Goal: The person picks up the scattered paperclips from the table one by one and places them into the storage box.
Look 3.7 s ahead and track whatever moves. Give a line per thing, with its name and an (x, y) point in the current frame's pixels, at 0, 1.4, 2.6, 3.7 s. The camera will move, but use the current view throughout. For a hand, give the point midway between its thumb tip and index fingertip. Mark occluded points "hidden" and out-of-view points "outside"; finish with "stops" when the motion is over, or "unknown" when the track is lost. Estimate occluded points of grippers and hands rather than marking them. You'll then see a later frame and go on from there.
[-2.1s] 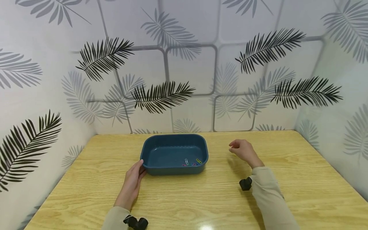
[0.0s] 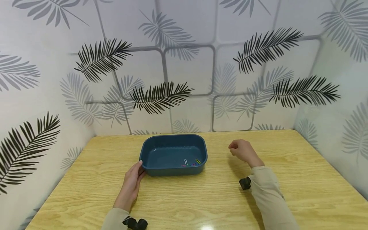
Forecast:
yellow paperclip: hidden (217, 149) (202, 153) (195, 163)
right hand: (227, 146) (213, 142) (200, 148) (199, 154)

